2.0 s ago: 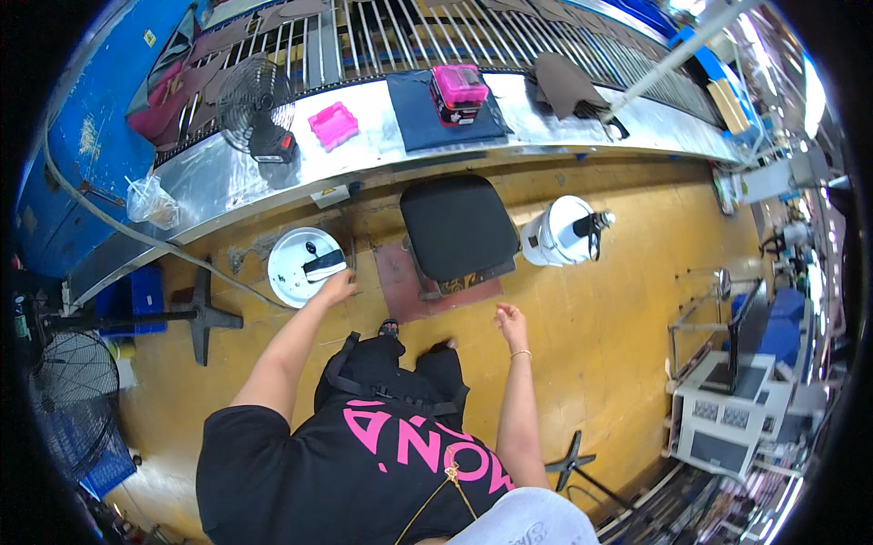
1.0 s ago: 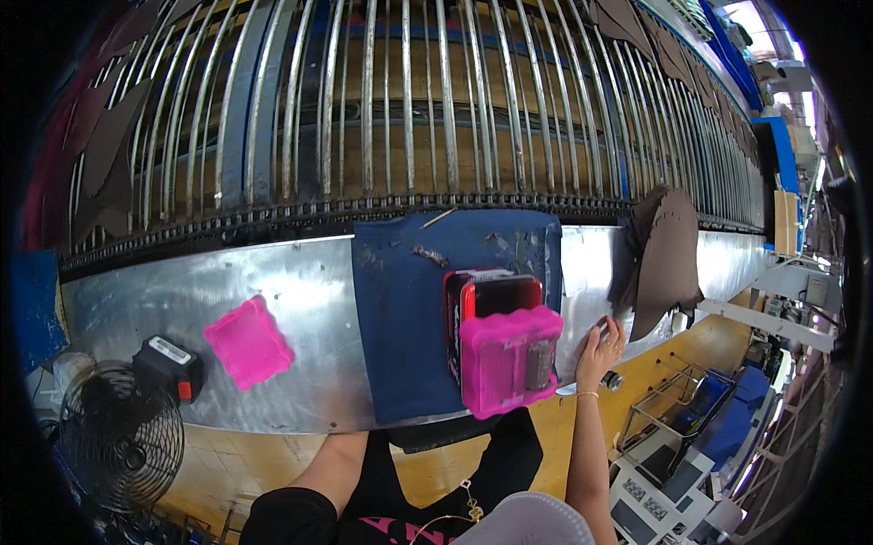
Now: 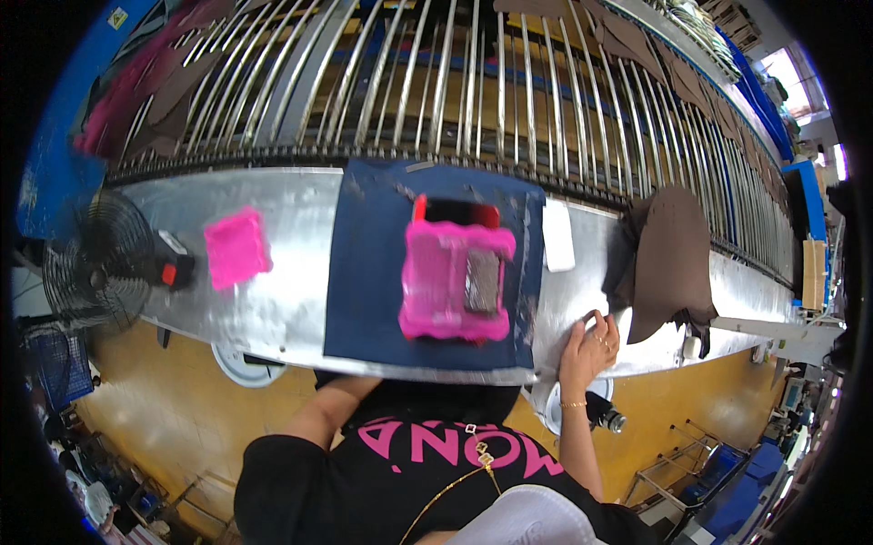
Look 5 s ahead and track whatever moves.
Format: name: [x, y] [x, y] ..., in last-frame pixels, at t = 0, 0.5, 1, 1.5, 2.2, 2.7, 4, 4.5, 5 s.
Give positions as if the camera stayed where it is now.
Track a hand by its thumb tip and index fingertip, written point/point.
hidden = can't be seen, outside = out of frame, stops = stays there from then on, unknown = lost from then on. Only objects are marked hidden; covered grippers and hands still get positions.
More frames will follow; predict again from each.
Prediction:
brown fabric shoe upper: [672, 259] [672, 259] [660, 252] [708, 229] [487, 115] [478, 155] [705, 133] [675, 131] [565, 80]
left hand: [412, 342]/[410, 322] [433, 427]/[442, 391] [323, 384]/[357, 286] [318, 267]/[339, 175] [190, 196]/[196, 167] [252, 240]/[256, 219] [434, 264]/[432, 222] [416, 241]/[421, 220] [420, 19]/[429, 41]
right hand: [580, 325]/[598, 313] [597, 331]/[595, 317] [688, 273]/[703, 264] [770, 265]/[774, 247] [504, 256]/[511, 243] [535, 273]/[534, 257] [725, 264]/[727, 242] [690, 264]/[689, 246] [654, 179]/[646, 157]

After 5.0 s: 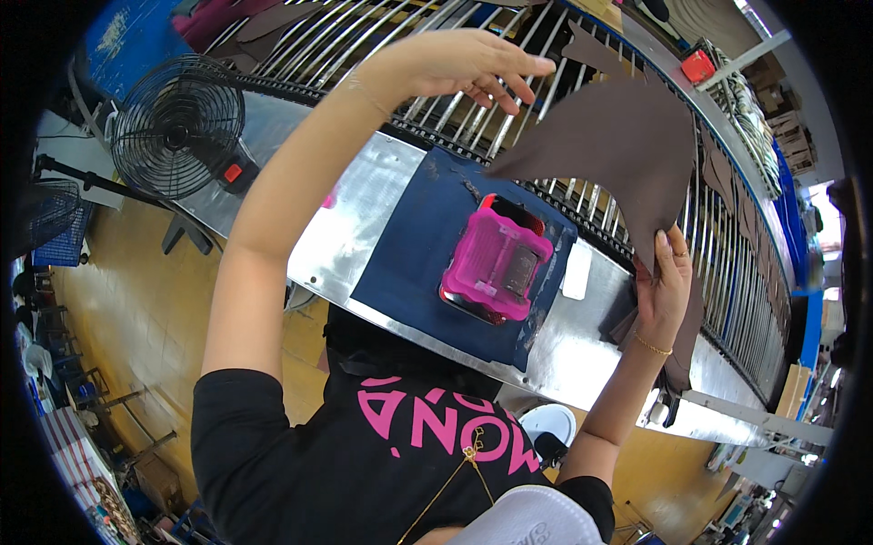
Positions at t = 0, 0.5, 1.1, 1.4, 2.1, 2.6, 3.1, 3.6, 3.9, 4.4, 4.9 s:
pink glue roller box: [498, 263] [498, 263] [498, 263] [498, 263] [498, 262] [497, 262] [493, 269] [490, 262] [495, 258] [517, 262] [529, 269]
brown fabric shoe upper: [621, 143] [536, 38] [419, 74] stops
left hand: [545, 67]/[537, 81] [405, 66]/[409, 63] [370, 179]/[378, 166] [460, 210]/[473, 203] [467, 206]/[481, 211] [460, 195]/[484, 213] [469, 202]/[518, 209] [428, 184]/[460, 168] [434, 196]/[461, 162] [440, 224]/[478, 153] unknown
right hand: [664, 235]/[662, 218] [568, 48]/[566, 40] [491, 100]/[503, 96] [569, 255]/[596, 175] [494, 340]/[565, 244] [494, 335]/[564, 245] [501, 338]/[580, 242] [502, 337]/[582, 242] [500, 328]/[592, 255] [498, 327]/[607, 273] [502, 328]/[611, 273]

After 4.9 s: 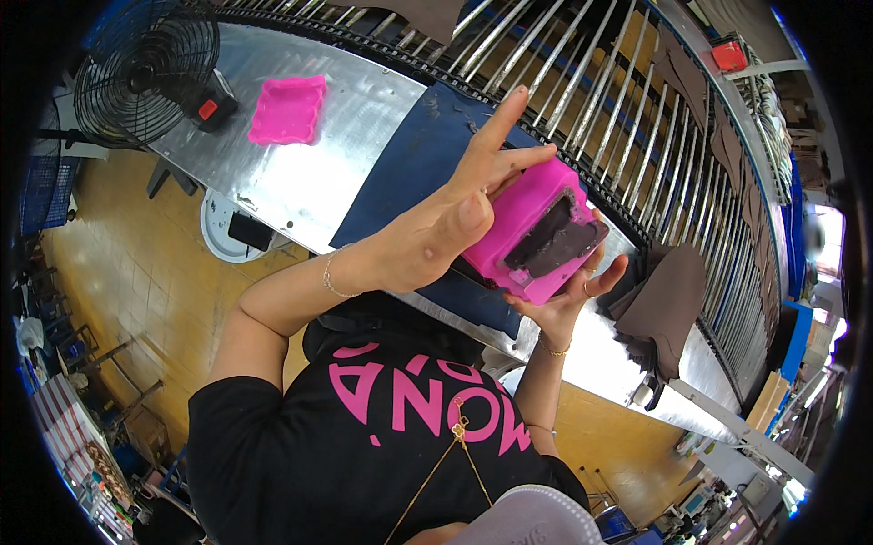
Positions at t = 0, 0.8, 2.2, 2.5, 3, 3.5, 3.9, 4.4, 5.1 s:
pink glue roller box: [536, 232] [516, 221] [496, 227] stops
brown fabric shoe upper: [666, 297] [666, 297] [666, 297] [666, 297] [667, 297] [668, 300] [746, 279] [633, 102] [559, 203]
right hand: [497, 293]/[628, 253] [490, 290]/[613, 242] [607, 287]/[663, 265] [680, 344]/[682, 348] [678, 329]/[690, 335] [693, 341]/[703, 338] [759, 373]/[765, 365] [625, 240]/[641, 231] [567, 274]/[574, 265]

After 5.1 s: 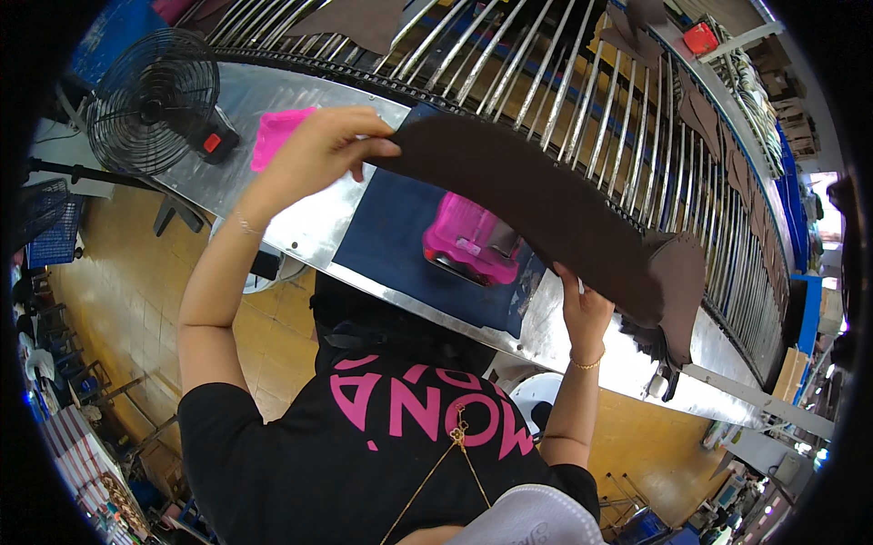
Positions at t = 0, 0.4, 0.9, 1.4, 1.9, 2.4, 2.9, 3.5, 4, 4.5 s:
pink glue roller box: [475, 237] [475, 237] [475, 237] [475, 237] [475, 237] [485, 223] stops
brown fabric shoe upper: [532, 191] [673, 279] [697, 112] outside [354, 19] [405, 28] stops
left hand: [386, 148]/[388, 143] [525, 228]/[533, 214] [639, 23]/[630, 22] outside [336, 4]/[318, 1] [444, 188]/[467, 159] [451, 195]/[470, 168] [452, 197]/[471, 172] [453, 196]/[473, 172] [450, 252]/[484, 172]
right hand: [558, 265]/[563, 256] [649, 347]/[650, 345] [768, 248]/[773, 236] [706, 208]/[707, 197] [656, 302]/[657, 297] [483, 295]/[520, 275] [484, 287]/[510, 275] stops

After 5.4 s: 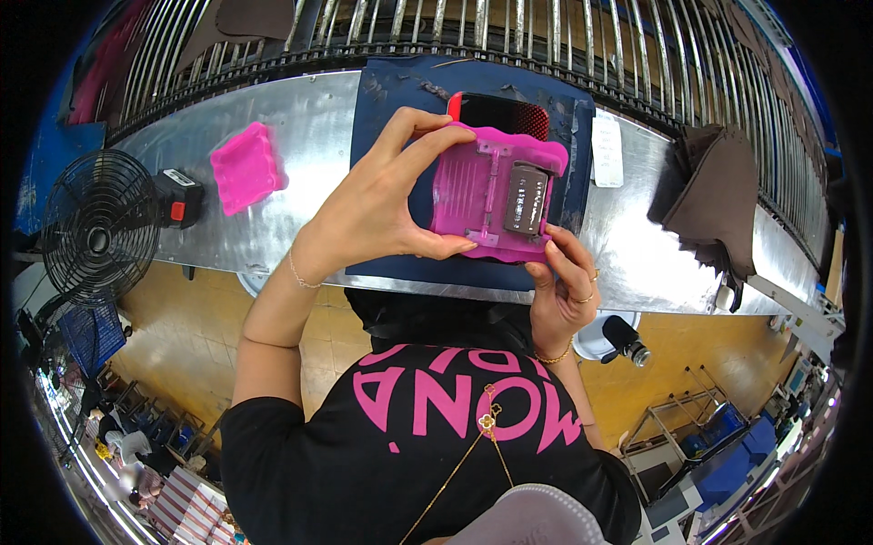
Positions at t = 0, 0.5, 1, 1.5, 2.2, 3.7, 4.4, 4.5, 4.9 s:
brown fabric shoe upper: [715, 195] [715, 195] [715, 195] [715, 195] [715, 195] [715, 195] [715, 190] [715, 189] [744, 216]
right hand: [524, 260]/[545, 243] [526, 258]/[544, 238] [510, 287]/[577, 192] [505, 283]/[560, 169] [507, 282]/[559, 167] [734, 235]/[740, 236] [737, 229]/[754, 234] [740, 232]/[757, 235] [781, 257]/[788, 247]

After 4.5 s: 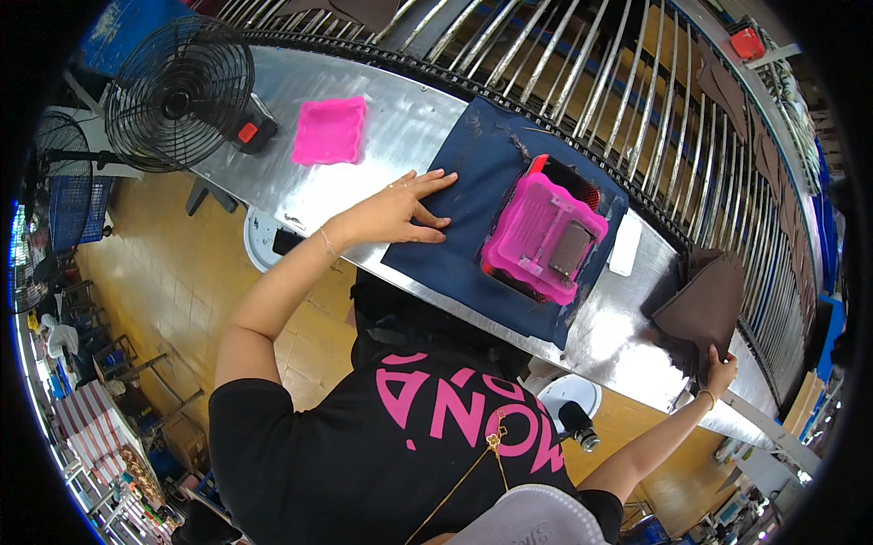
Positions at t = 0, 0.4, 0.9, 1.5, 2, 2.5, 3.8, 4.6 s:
brown fabric shoe upper: [703, 302] [722, 323] [806, 216] [693, 150] [602, 114] [610, 258] [713, 184] outside
left hand: [435, 239]/[442, 225] [396, 103]/[445, 116] [414, 101]/[479, 119] [315, 51]/[383, 28] [345, 60]/[356, 31] [500, 169]/[504, 157] [614, 134]/[610, 131] outside
right hand: [714, 349]/[728, 356] [746, 372]/[754, 366] [785, 331]/[790, 322] [736, 261]/[739, 241] [586, 243]/[591, 234] [623, 309]/[624, 298] [730, 308]/[733, 282] [739, 239]/[736, 215]

